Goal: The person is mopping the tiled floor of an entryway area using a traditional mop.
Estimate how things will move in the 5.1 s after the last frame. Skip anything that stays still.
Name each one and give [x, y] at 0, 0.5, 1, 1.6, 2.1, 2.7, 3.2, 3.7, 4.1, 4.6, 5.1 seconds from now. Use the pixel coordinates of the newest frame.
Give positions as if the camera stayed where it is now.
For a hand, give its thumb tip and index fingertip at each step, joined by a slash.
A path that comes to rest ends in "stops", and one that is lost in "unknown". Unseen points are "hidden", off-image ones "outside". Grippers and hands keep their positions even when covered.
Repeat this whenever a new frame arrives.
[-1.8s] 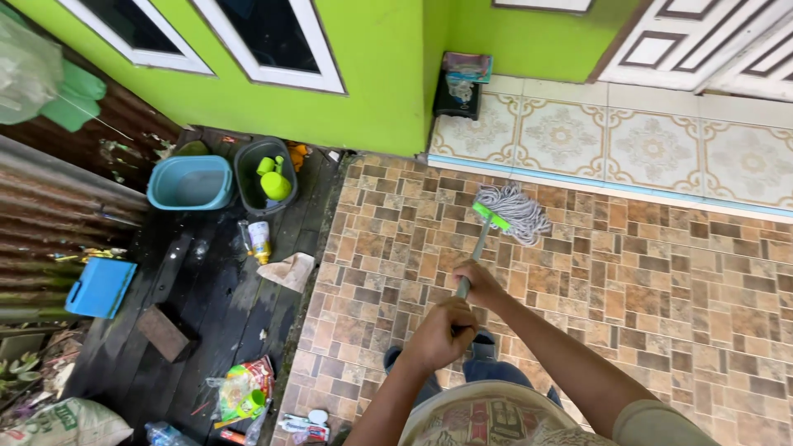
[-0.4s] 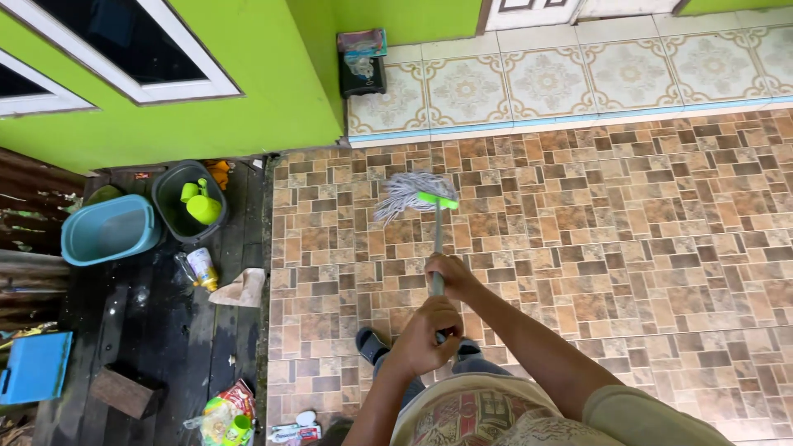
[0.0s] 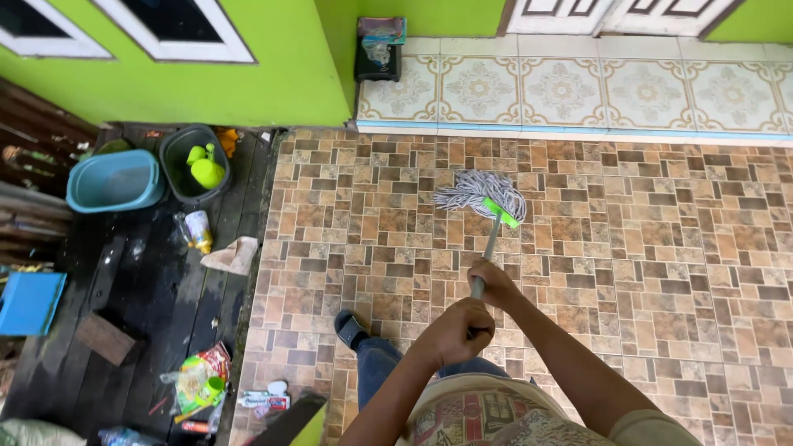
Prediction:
string mop with green head and grey handle: [499, 214] [437, 231] [284, 236] [274, 257] [436, 263] [564, 281] [457, 305] [280, 373] [320, 358] [527, 332] [684, 350]
left hand: [486, 338]/[482, 338] [432, 339]/[429, 340] [288, 363]/[291, 364] [289, 394]/[286, 393] [435, 408]/[432, 404] [573, 408]/[571, 409] outside outside outside outside outside
right hand: [472, 285]/[477, 286] [422, 288]/[429, 286] [301, 313]/[309, 309] [296, 330]/[304, 329] [418, 332]/[426, 332] [524, 334]/[533, 335] [445, 364]/[453, 360] [312, 427]/[312, 427] [336, 414]/[340, 414] [479, 386]/[484, 383] [598, 391]/[605, 393]

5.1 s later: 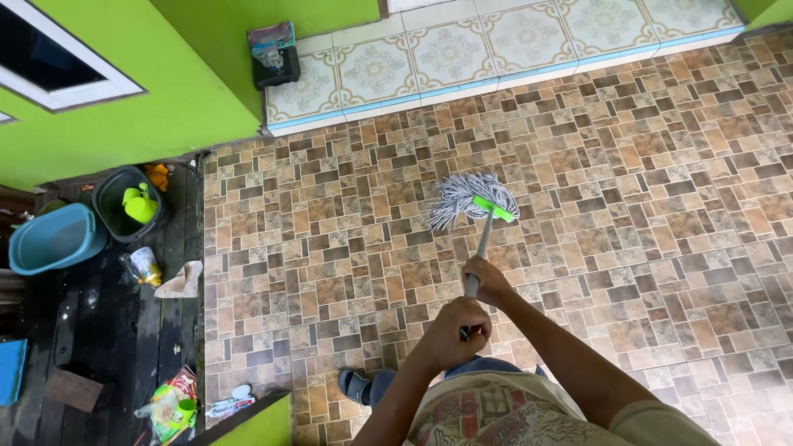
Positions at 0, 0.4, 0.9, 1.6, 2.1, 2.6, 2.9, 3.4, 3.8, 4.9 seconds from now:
string mop with green head and grey handle: [492, 211] [456, 202] [299, 183] [369, 139] [522, 105] [573, 99] [483, 68] [330, 76] [344, 72] [652, 44]
left hand: [479, 338]/[478, 338] [441, 317]/[440, 320] [338, 271]/[338, 274] [370, 228]/[370, 222] [521, 201]/[523, 193] [545, 179]/[544, 178] [484, 148]/[480, 150] [383, 137]/[379, 140] [406, 130]/[402, 135] [680, 140]/[669, 143]
right hand: [466, 281]/[470, 281] [428, 268]/[433, 269] [328, 255]/[332, 255] [373, 218]/[376, 217] [496, 188]/[500, 185] [519, 181]/[524, 179] [459, 157]/[463, 154] [356, 163]/[361, 164] [374, 159]/[373, 159] [600, 143]/[602, 143]

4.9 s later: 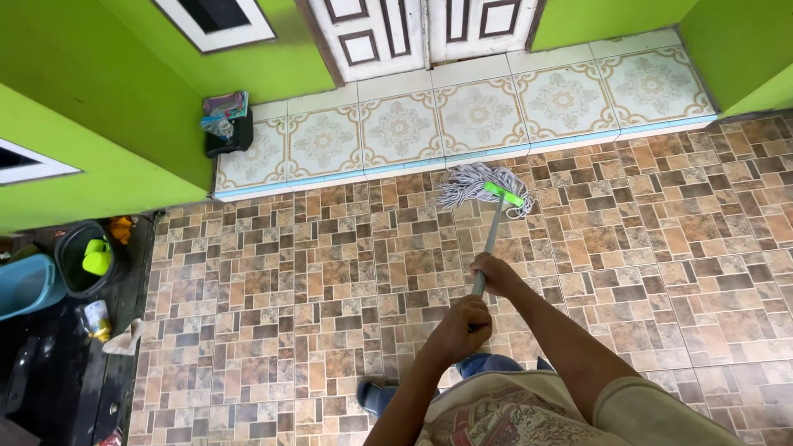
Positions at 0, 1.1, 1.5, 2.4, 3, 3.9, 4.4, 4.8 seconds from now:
string mop with green head and grey handle: [502, 196] [307, 305] [382, 318] [698, 352] [578, 389] [431, 426] [563, 409] [703, 406]
left hand: [489, 331]/[480, 332] outside outside outside outside outside outside outside
right hand: [477, 276]/[478, 277] [349, 381]/[348, 384] [379, 385]/[380, 390] [619, 405]/[623, 409] [538, 444]/[545, 445] outside [490, 444]/[498, 442] outside/[614, 443]

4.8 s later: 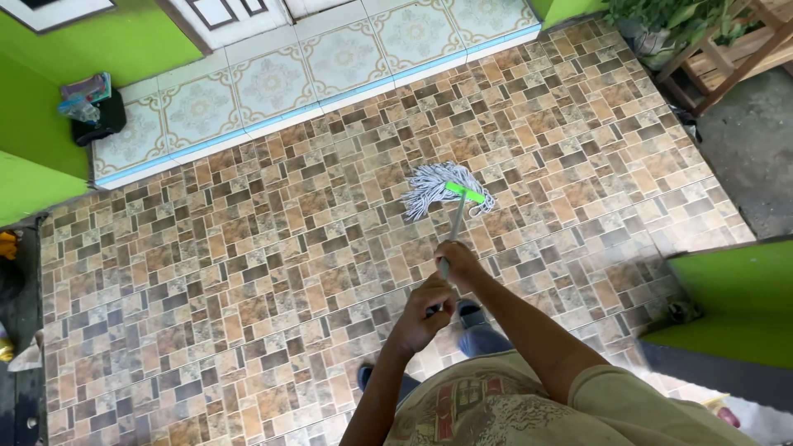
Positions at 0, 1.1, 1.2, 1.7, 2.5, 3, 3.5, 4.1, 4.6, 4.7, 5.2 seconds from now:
string mop with green head and grey handle: [463, 193] [488, 220] [466, 230] [467, 233] [678, 110] [724, 113] [578, 109] [507, 122] [597, 34] [622, 14] outside
left hand: [446, 315]/[440, 310] [531, 338]/[532, 345] [527, 345]/[530, 356] [559, 354]/[553, 356] [741, 206]/[735, 204] [743, 192]/[743, 193] [682, 195]/[687, 200] [644, 165]/[643, 168] [686, 113]/[681, 111] [701, 93]/[697, 91] [738, 33]/[736, 35]
right hand: [436, 266]/[438, 260] [466, 297]/[472, 295] [458, 305]/[463, 304] [466, 304]/[462, 304] [627, 192]/[627, 189] [637, 188]/[636, 185] [564, 197]/[571, 196] [521, 197]/[526, 195] [570, 131]/[572, 132] [589, 117]/[589, 117] [652, 77]/[653, 72]

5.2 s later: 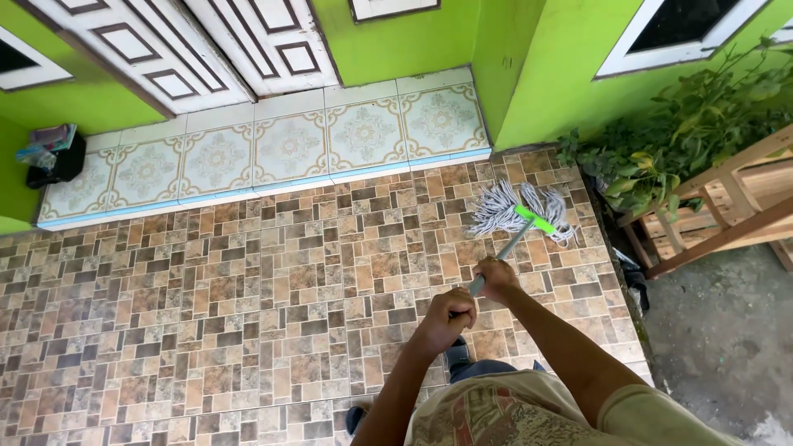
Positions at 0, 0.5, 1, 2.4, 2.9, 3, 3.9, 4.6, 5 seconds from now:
string mop with green head and grey handle: [534, 221] [444, 189] [290, 196] [639, 203] [555, 252] [519, 278] [636, 355] [512, 420] outside
left hand: [469, 319]/[463, 322] [409, 307]/[408, 308] [311, 296]/[311, 301] [623, 321]/[620, 320] [615, 403]/[616, 413] [601, 429]/[602, 444] outside outside outside
right hand: [476, 285]/[479, 279] [416, 268]/[417, 269] [317, 269]/[318, 273] [573, 271]/[574, 274] [525, 329]/[531, 330] [501, 349]/[509, 354] [567, 405]/[569, 404] outside outside

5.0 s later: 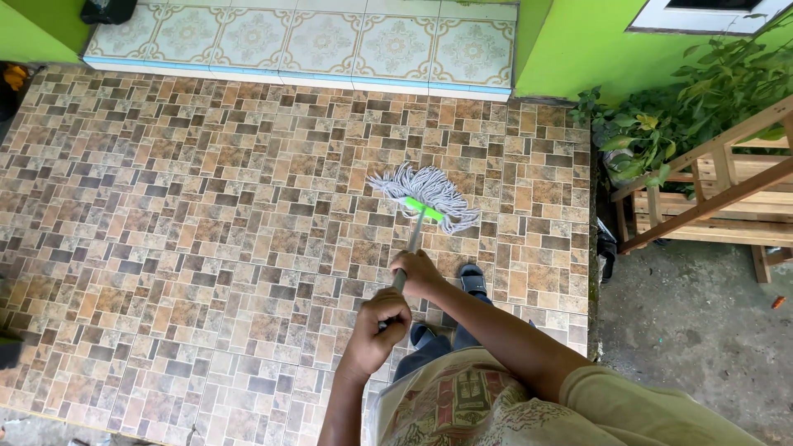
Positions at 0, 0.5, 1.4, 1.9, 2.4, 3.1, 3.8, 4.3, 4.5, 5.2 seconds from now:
string mop with green head and grey handle: [423, 209] [537, 210] [415, 49] [440, 29] [487, 29] outside outside outside outside outside
left hand: [401, 327]/[399, 327] [468, 299]/[465, 300] [427, 110]/[425, 111] [445, 91]/[443, 91] [450, 72]/[448, 71] [282, 12]/[283, 13] outside outside outside outside
right hand: [397, 282]/[400, 283] [473, 264]/[472, 262] [407, 133]/[409, 135] [431, 119]/[432, 118] [454, 112]/[457, 110] [319, 76]/[319, 73] [252, 21]/[255, 20] [316, 13]/[318, 12] [324, 2]/outside outside

